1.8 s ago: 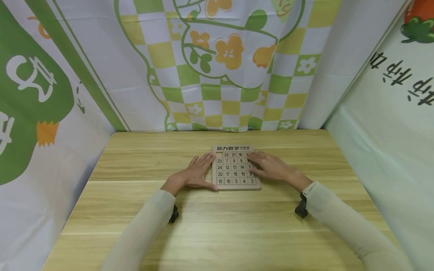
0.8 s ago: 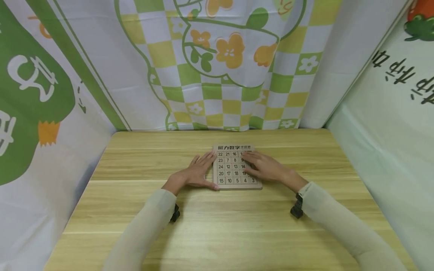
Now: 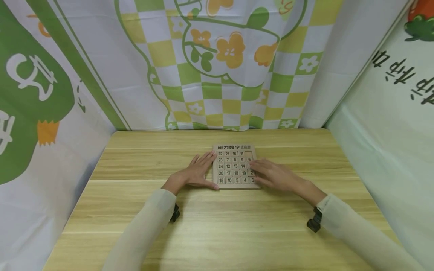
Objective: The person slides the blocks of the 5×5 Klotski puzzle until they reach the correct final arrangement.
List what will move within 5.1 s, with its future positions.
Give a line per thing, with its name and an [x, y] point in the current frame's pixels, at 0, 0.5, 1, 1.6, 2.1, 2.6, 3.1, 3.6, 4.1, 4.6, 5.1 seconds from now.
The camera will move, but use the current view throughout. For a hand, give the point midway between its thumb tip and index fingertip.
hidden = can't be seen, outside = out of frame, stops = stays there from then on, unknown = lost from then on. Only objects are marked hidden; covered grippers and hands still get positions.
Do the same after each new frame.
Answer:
right hand: [255, 172] [257, 183] [257, 188] [256, 182] [255, 179] [254, 179] [246, 182] [234, 186] [227, 188] [232, 188] [239, 188]

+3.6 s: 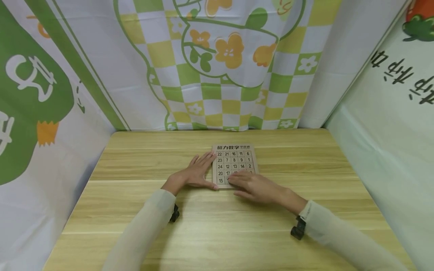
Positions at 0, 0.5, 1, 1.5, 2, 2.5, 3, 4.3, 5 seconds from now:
right hand: [234, 186] [226, 188] [232, 188] [238, 188] [237, 179] [230, 169] [225, 163] [227, 171] [246, 165]

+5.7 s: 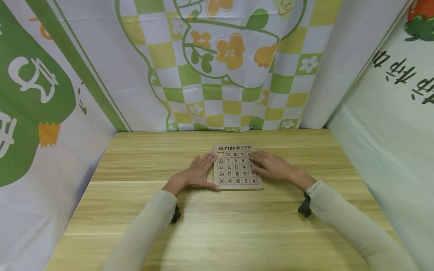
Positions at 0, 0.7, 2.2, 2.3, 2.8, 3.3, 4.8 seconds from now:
right hand: [253, 162] [245, 162] [257, 176] [257, 178] [258, 188] unknown

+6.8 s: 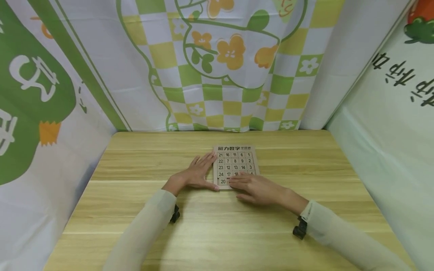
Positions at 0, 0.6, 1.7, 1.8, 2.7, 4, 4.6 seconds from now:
right hand: [235, 190] [229, 190] [234, 180] [234, 178] [226, 165] [225, 172] [236, 169]

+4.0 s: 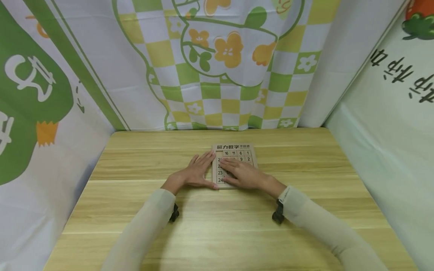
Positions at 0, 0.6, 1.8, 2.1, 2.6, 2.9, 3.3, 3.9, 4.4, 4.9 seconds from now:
right hand: [224, 170] [235, 168] [245, 161] [240, 162] [241, 161] [245, 163] [250, 167] [255, 183] [256, 187] [253, 179]

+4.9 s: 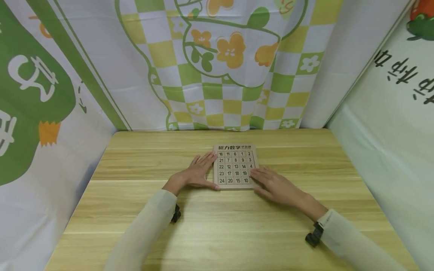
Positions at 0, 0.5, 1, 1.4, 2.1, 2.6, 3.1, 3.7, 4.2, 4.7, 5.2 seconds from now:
right hand: [255, 180] [254, 180] [244, 184] [232, 189] [227, 190] [239, 188] [239, 188] [237, 183] [231, 169] [225, 163] [224, 164]

